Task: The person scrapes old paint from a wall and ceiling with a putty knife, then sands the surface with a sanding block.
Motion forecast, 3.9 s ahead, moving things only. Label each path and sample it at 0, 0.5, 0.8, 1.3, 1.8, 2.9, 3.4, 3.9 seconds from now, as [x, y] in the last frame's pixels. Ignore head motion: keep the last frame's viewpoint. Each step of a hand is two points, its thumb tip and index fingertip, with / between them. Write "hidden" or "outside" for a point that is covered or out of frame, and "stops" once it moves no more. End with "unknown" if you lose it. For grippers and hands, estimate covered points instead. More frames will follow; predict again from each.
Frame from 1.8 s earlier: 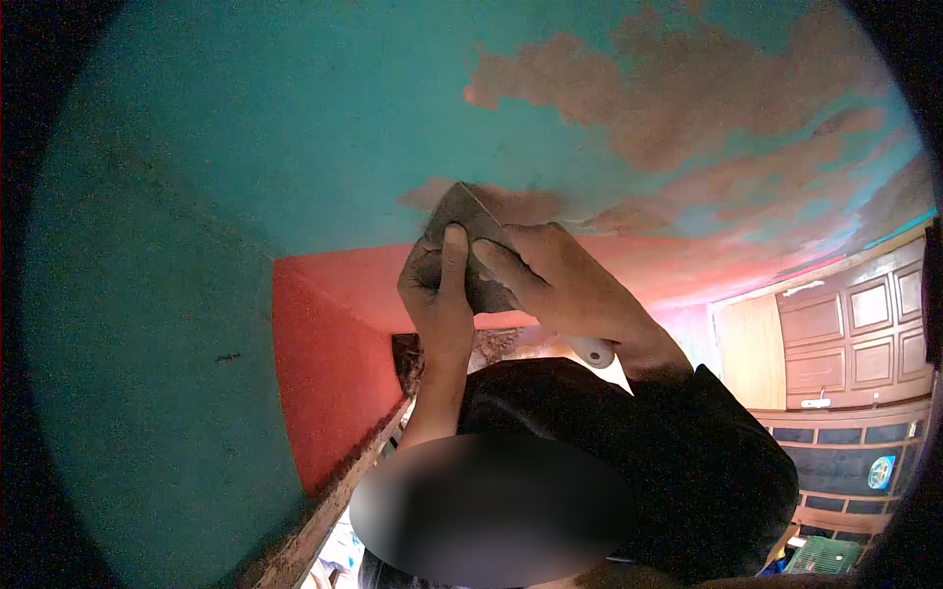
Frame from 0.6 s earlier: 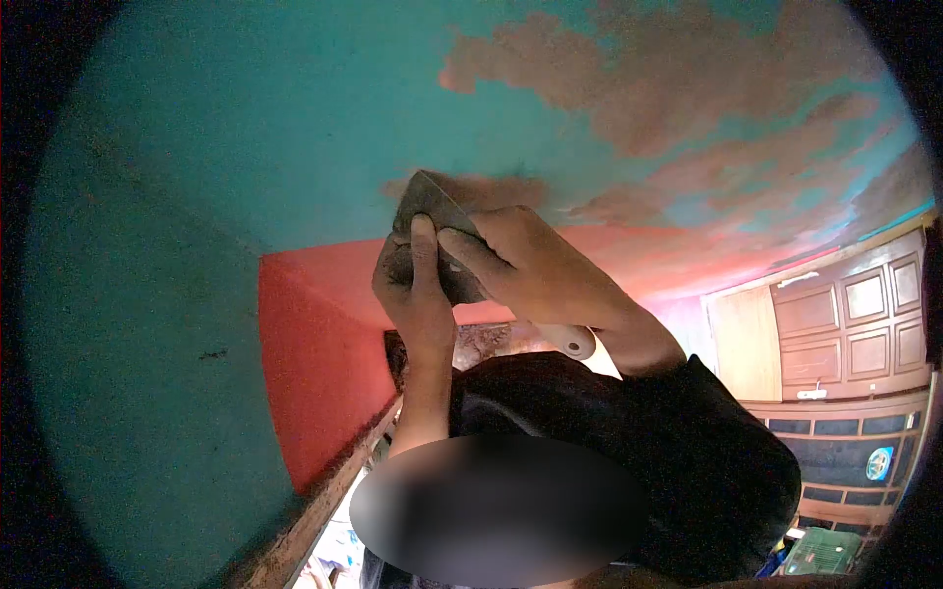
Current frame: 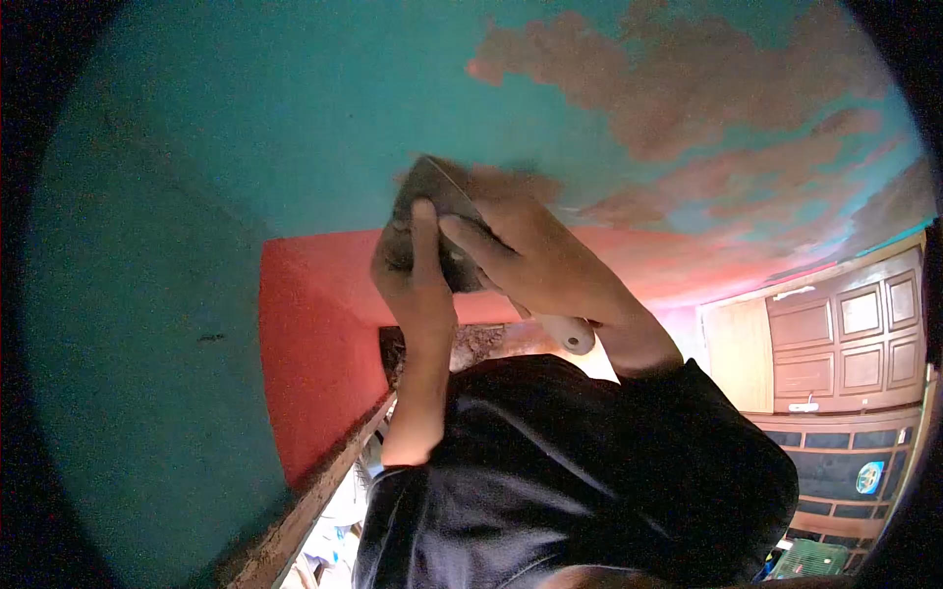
putty knife with wooden handle: [451, 203] [451, 201] [441, 194] [434, 198] [443, 205] [437, 195] [425, 187] [412, 183]
dark sanding block: [457, 269] [460, 270] [453, 266] [445, 265] [456, 272] [457, 273] [449, 269] [434, 263]
left hand: [418, 207]/[430, 203] [420, 209]/[433, 211] [416, 205]/[433, 209] [409, 203]/[433, 215] [406, 205]/[432, 222] [415, 211]/[438, 232] [412, 205]/[437, 220] [397, 198]/[423, 205]
right hand: [449, 216]/[435, 185] [449, 225]/[438, 206] [446, 227]/[432, 195] [441, 222]/[428, 193] [432, 210]/[429, 203] [439, 220]/[432, 169] [440, 222]/[435, 179] [429, 212]/[422, 166]

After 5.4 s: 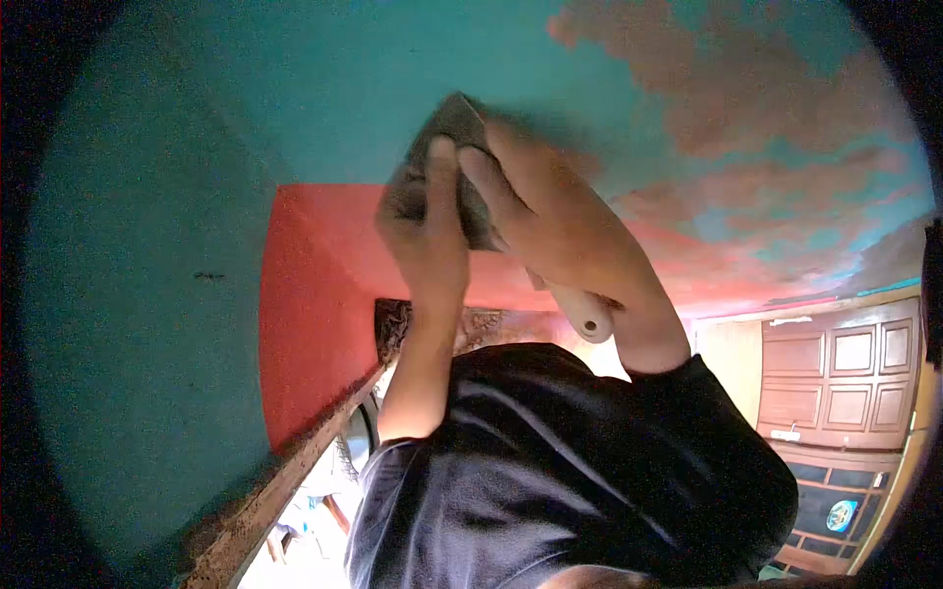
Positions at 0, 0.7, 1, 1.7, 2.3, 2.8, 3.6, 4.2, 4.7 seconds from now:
putty knife with wooden handle: [469, 137] [481, 125] [501, 152] [504, 161] [469, 127] [467, 141] [452, 155] [633, 285] [619, 264]
dark sanding block: [474, 224] [483, 211] [503, 237] [507, 245] [475, 215] [472, 230] [471, 254] [584, 332] [571, 317]
left hand: [442, 147]/[459, 165] [450, 132]/[468, 158] [466, 157]/[472, 165] [474, 170]/[481, 161] [448, 140]/[464, 163] [434, 156]/[449, 158] [429, 170]/[442, 181] [597, 295]/[602, 292] [593, 284]/[589, 278]
right hand: [466, 161]/[467, 124] [475, 152]/[477, 117] [496, 169]/[497, 141] [494, 194]/[492, 152] [473, 172]/[484, 146] [461, 174]/[471, 155] [450, 185]/[459, 174] [625, 298]/[617, 286] [612, 285]/[605, 275]

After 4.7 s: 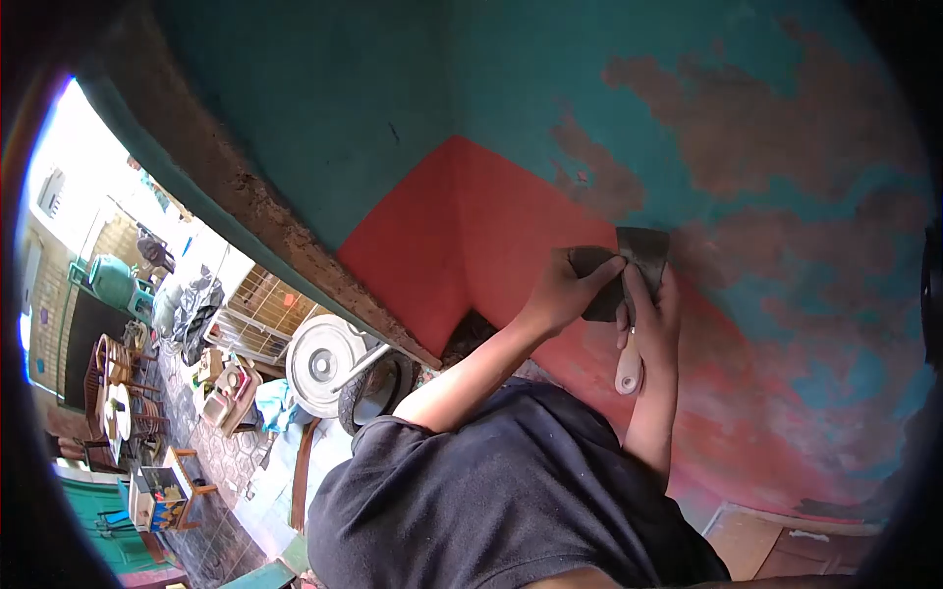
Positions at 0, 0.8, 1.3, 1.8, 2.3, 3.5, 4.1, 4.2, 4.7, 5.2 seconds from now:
putty knife with wooden handle: [642, 256] [632, 239] [641, 244] [639, 252] [633, 249] [648, 264] [647, 269] [646, 272] [645, 290] [661, 315]
dark sanding block: [594, 284] [528, 104] [550, 115] [555, 139] [532, 96] [540, 99] [536, 96] [538, 104] [567, 153] [587, 222]
left hand: [617, 259]/[620, 265] [542, 130]/[528, 101] [587, 141]/[568, 106] [586, 153]/[569, 121] [572, 112]/[547, 81] [579, 115]/[553, 83] [573, 109]/[547, 80] [577, 121]/[551, 91] [601, 170]/[581, 138] [603, 241]/[602, 213]
right hand: [632, 268]/[631, 264] [619, 242]/[621, 250] [628, 251]/[630, 264] [626, 259]/[631, 274] [621, 259]/[625, 274] [637, 271]/[636, 281] [636, 278]/[635, 291] [635, 280]/[633, 292] [635, 298]/[632, 311] [650, 322]/[645, 331]

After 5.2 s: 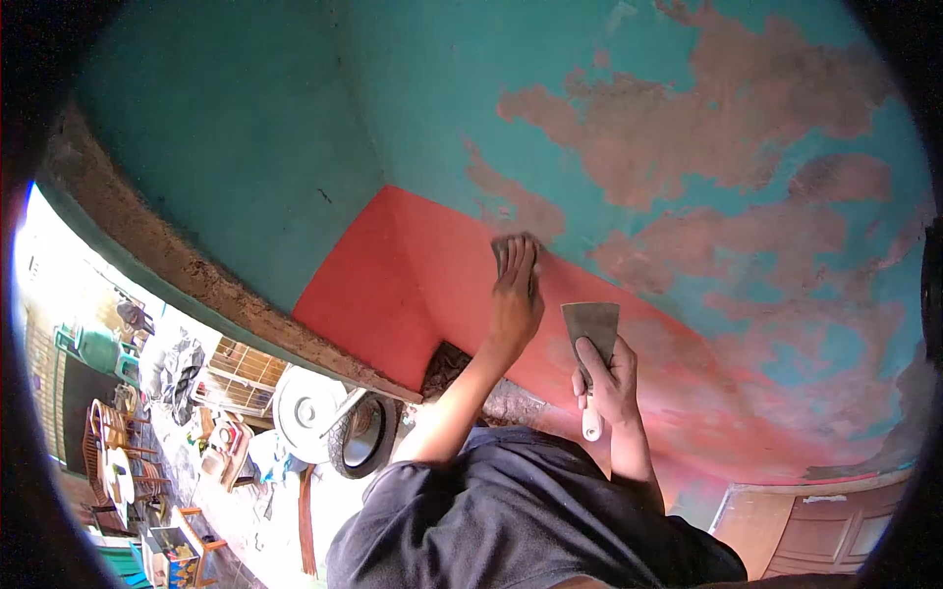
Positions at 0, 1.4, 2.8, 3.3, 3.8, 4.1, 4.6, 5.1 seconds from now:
putty knife with wooden handle: [594, 333] [548, 292] [518, 183] [518, 177] [519, 176] [519, 176] [513, 169] [509, 155]
dark sanding block: [514, 253] [510, 333] [502, 302] [450, 273] [471, 265] [484, 260] [507, 252] [505, 243]
left hand: [533, 269]/[528, 242] [489, 312]/[504, 325] [511, 277]/[498, 236] [505, 264]/[472, 225] [507, 269]/[498, 236] [505, 255]/[501, 233] [506, 249]/[500, 219] [499, 236]/[484, 207]
right hand: [583, 342]/[581, 351] [542, 304]/[542, 293] [524, 149]/[515, 130] [529, 143]/[526, 138] [528, 140]/[521, 130] [529, 145]/[523, 128] [524, 143]/[515, 125] [519, 126]/[509, 104]

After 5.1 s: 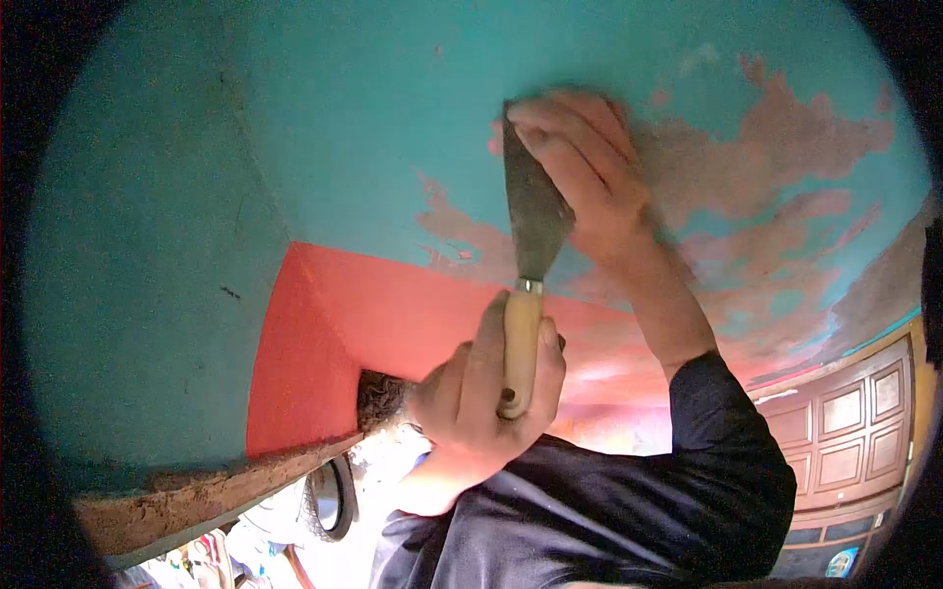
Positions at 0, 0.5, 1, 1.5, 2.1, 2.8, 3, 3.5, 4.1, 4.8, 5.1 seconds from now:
putty knife with wooden handle: [535, 224] [545, 242] [549, 224] [549, 240] [543, 228] [542, 227] [529, 202] [528, 240] [534, 222] [512, 230] [507, 225]
dark sanding block: [560, 346] [563, 350] [566, 354] [569, 358] [566, 358] [567, 364] [564, 363] [555, 375] [562, 359] [542, 359] [538, 349]
left hand: [535, 331]/[526, 307] [547, 339]/[514, 320] [550, 329]/[515, 309] [554, 335]/[539, 311] [545, 331]/[548, 302] [548, 329]/[553, 301] [539, 320]/[544, 287] [548, 338]/[539, 307] [554, 324]/[535, 285] [542, 332]/[512, 298] [511, 321]/[492, 295]
right hand: [527, 174]/[524, 147] [539, 187]/[530, 159] [549, 172]/[541, 144] [545, 181]/[537, 150] [533, 169]/[523, 137] [542, 166]/[537, 130] [530, 136]/[530, 107] [520, 163]/[529, 151] [530, 169]/[528, 146] [509, 187]/[510, 165] [503, 181]/[501, 157]

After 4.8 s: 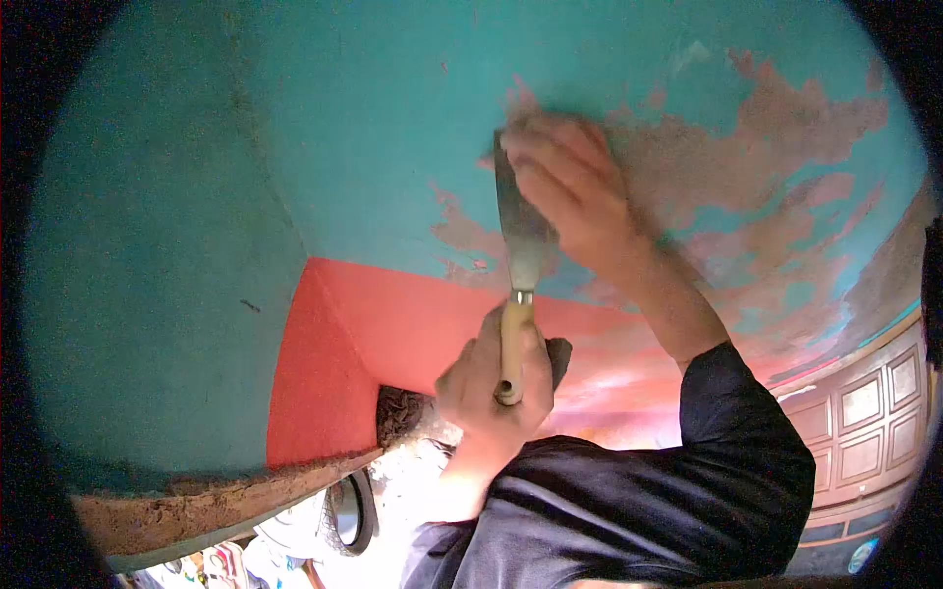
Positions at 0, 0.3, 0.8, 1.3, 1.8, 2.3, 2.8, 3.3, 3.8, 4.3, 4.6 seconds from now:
putty knife with wooden handle: [523, 236] [519, 230] [523, 228] [530, 218] [541, 193] [548, 223] [511, 184] [520, 230] [509, 230] [523, 246] [517, 246]
dark sanding block: [558, 359] [553, 349] [556, 348] [564, 348] [574, 338] [582, 359] [555, 338] [556, 364] [549, 382] [561, 366] [557, 369]
left hand: [557, 334]/[527, 300] [526, 323]/[507, 298] [558, 325]/[528, 292] [554, 319]/[535, 287] [546, 306]/[530, 271] [563, 316]/[546, 268] [523, 297]/[512, 270] [528, 324]/[514, 287] [506, 331]/[493, 301] [534, 331]/[516, 306] [524, 326]/[505, 303]
right hand: [518, 195]/[518, 173] [512, 188]/[509, 165] [517, 190]/[516, 170] [523, 165]/[516, 135] [538, 146]/[528, 114] [544, 162]/[530, 129] [512, 137]/[499, 100] [517, 168]/[498, 140] [507, 180]/[492, 150] [517, 192]/[495, 166] [513, 189]/[495, 166]

